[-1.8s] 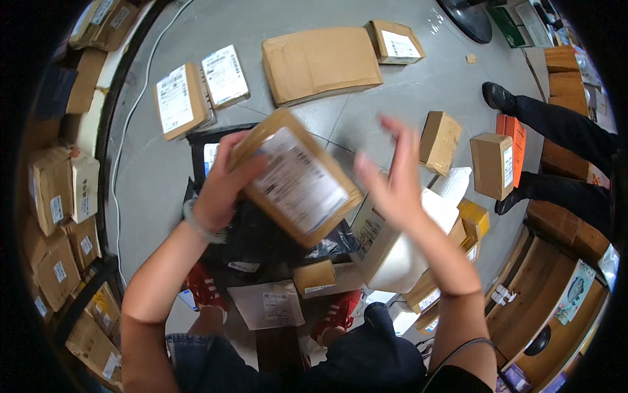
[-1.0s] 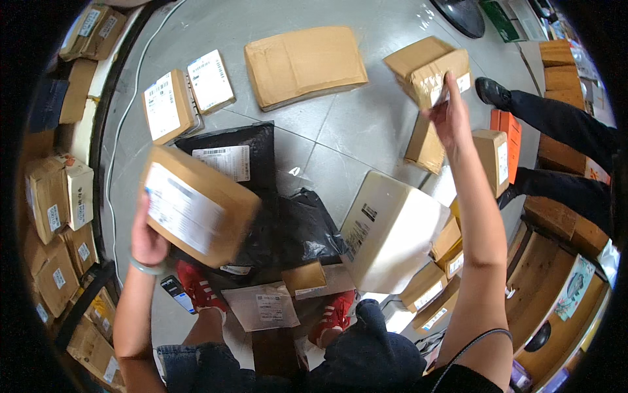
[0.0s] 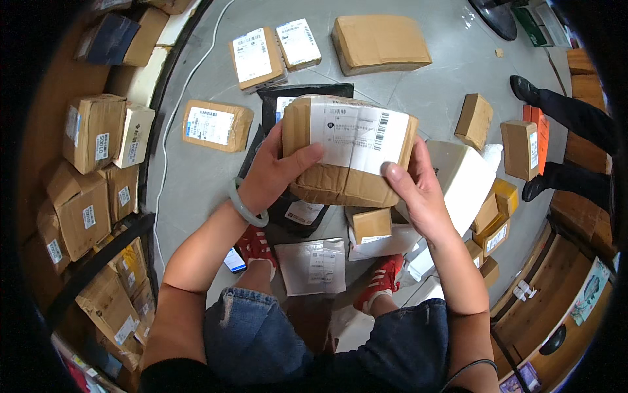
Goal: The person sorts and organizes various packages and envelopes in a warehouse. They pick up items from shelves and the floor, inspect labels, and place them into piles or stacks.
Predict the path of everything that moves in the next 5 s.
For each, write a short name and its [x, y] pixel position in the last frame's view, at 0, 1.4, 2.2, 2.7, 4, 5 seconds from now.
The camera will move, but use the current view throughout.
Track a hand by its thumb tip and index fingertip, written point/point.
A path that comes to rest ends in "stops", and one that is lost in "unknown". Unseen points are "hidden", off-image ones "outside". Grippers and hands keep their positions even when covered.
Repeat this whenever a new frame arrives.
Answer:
taped cardboard box with wraparound label: [347, 150] [293, 140] [297, 125] [248, 53] [252, 58] [252, 58]
large brown cardboard box: [380, 43] [380, 43] [380, 43] [374, 39] [423, 69] [418, 73]
black padded mailer: [294, 100] [294, 100] [294, 100] [294, 100] [309, 116] [346, 99]
left hand: [319, 148]/[311, 121] [267, 143]/[268, 126] [275, 148]/[243, 107] [227, 61]/[210, 74] [290, 145]/[302, 95] [317, 91]/[318, 83]
right hand: [386, 163]/[399, 125] [337, 150]/[335, 115] [341, 159]/[345, 93] [383, 62]/[360, 18] [456, 84]/[412, 84] [368, 126]/[382, 89]

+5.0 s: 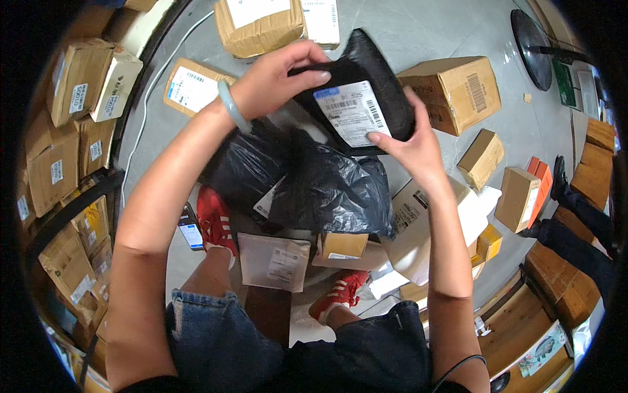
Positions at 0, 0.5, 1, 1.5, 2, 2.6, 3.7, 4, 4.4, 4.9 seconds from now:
black padded mailer: [355, 98] [372, 97] [345, 77] [345, 77] hidden hidden hidden hidden hidden hidden
crumpled black plastic parcel: [332, 191] [332, 191] [340, 152] [342, 127] [337, 130] [350, 96] [357, 113] stops
rectangular black plastic parcel: [247, 167] [247, 167] [247, 167] [247, 167] [247, 167] [265, 170] [243, 141] [244, 143] [239, 185] [239, 185]
small cardboard box with white label: [343, 245] [343, 245] [343, 245] [343, 245] [343, 245] [343, 245] [337, 228] [350, 228] [336, 249] [333, 259]
left hand: [325, 81]/[328, 71] [269, 146]/[287, 121] [300, 113]/[297, 113] [310, 77]/[307, 93] [322, 76]/[321, 82] [249, 148]/[227, 129] [201, 133]/[201, 128] [217, 140]/[207, 138] [314, 247]/[322, 203] [315, 249]/[322, 205]
right hand: [371, 135]/[400, 98] [394, 127]/[392, 119] [418, 158]/[397, 124] [377, 187]/[368, 165] [365, 198]/[360, 170] [377, 150]/[368, 151] [340, 248]/[346, 210] [361, 239]/[372, 212] [344, 266]/[329, 239] [327, 279]/[318, 247]

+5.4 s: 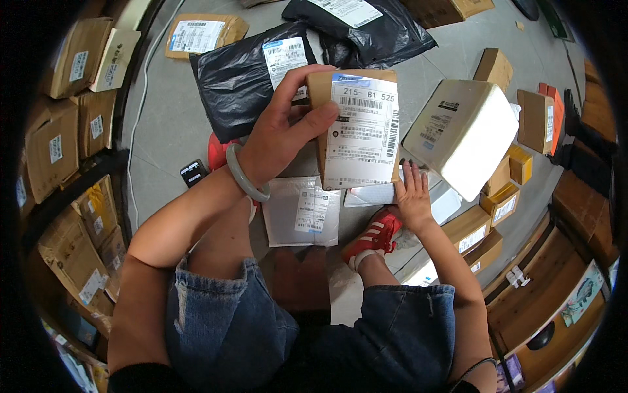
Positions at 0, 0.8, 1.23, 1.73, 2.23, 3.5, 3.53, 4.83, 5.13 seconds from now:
small cardboard box with white label: [355, 129] [352, 127] [344, 119] [328, 117] [326, 118] [334, 127] [337, 128] [344, 133] [344, 133]
narrow white bubble mailer: [375, 195] [371, 194] [392, 166] [405, 180] [403, 179] [414, 212] [413, 211] [389, 157] [388, 160]
left hand: [337, 113]/[331, 73] [332, 109]/[326, 71] [322, 101]/[318, 67] [303, 94]/[299, 68] [302, 97]/[299, 73] [330, 120]/[326, 91] [331, 121]/[327, 89] [382, 189]/[372, 153] unknown
right hand: [398, 200]/[394, 167] [393, 209]/[396, 172] [389, 197]/[414, 171] [427, 180]/[388, 171] [430, 178]/[386, 167] [431, 206]/[400, 202] [428, 206]/[397, 203] [386, 216]/[392, 176] [387, 215]/[391, 177]

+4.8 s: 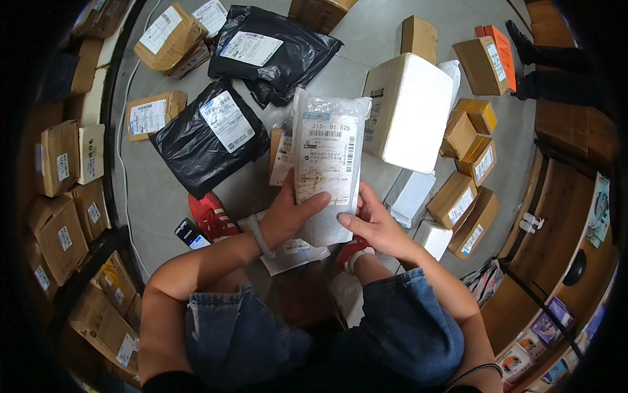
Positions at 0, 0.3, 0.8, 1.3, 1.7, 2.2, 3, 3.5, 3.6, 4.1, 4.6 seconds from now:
narrow white bubble mailer: [328, 165] [325, 168] [331, 177] [343, 188] [336, 170] [334, 171] [333, 172] [330, 171] [332, 171] [328, 167] [328, 167]
square white bubble mailer: [289, 251] [289, 251] [289, 251] [289, 251] [289, 251] [289, 251] [289, 251] [280, 235] [281, 237] [283, 230] [277, 229]
right hand: [341, 218]/[340, 180] [342, 216]/[340, 181] [344, 210]/[345, 187] [352, 209]/[358, 191] [342, 185]/[350, 170] [344, 188]/[350, 174] [344, 188]/[350, 175] [345, 186]/[352, 175] [346, 186]/[354, 175] [334, 239]/[325, 217] [324, 230]/[317, 213]

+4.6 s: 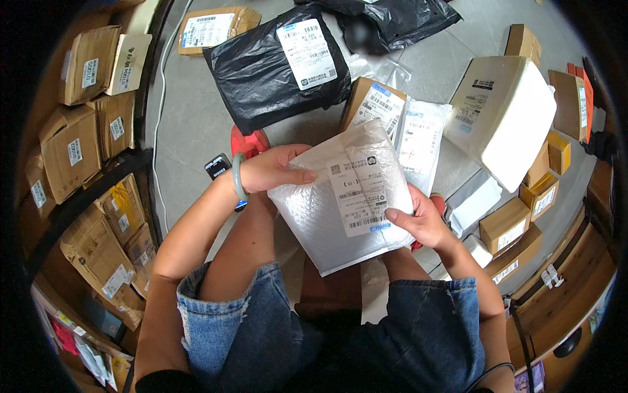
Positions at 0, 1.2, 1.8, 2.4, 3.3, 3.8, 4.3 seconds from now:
rectangular black plastic parcel: [278, 68] [278, 68] [278, 68] [278, 68] [278, 68] [275, 62] [271, 57]
square white bubble mailer: [343, 197] [345, 190] [359, 181] [378, 149] [372, 193] [337, 208] [345, 211]
left hand: [316, 179]/[325, 162] [314, 164]/[323, 145] [338, 195]/[333, 170] [324, 149]/[340, 141] [300, 168]/[301, 167] [307, 97]/[312, 64] [282, 65]/[270, 37]
right hand: [388, 213]/[382, 191] [394, 202]/[385, 178] [436, 191]/[464, 152] [416, 190]/[412, 166] [405, 218]/[400, 196] [365, 223]/[359, 206] [369, 218]/[371, 204]

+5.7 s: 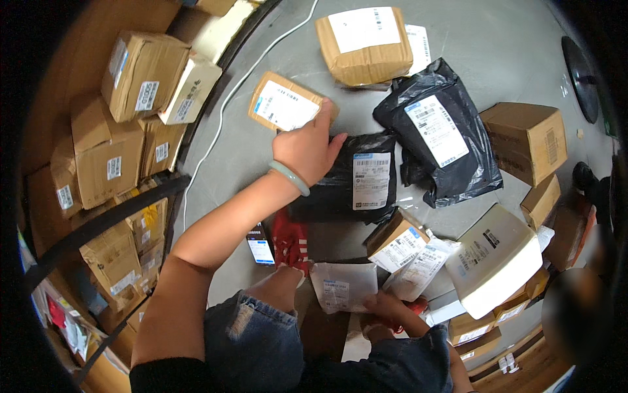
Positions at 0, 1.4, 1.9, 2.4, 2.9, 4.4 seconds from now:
taped cardboard box with wraparound label: [364, 44] [364, 113] [365, 124] [366, 124] [367, 124] [373, 115]
right hand: [363, 305]/[369, 295] [376, 336]/[371, 325] [429, 88]/[429, 73] [415, 84]/[420, 61] [413, 86]/[419, 56] [426, 110]/[426, 96]

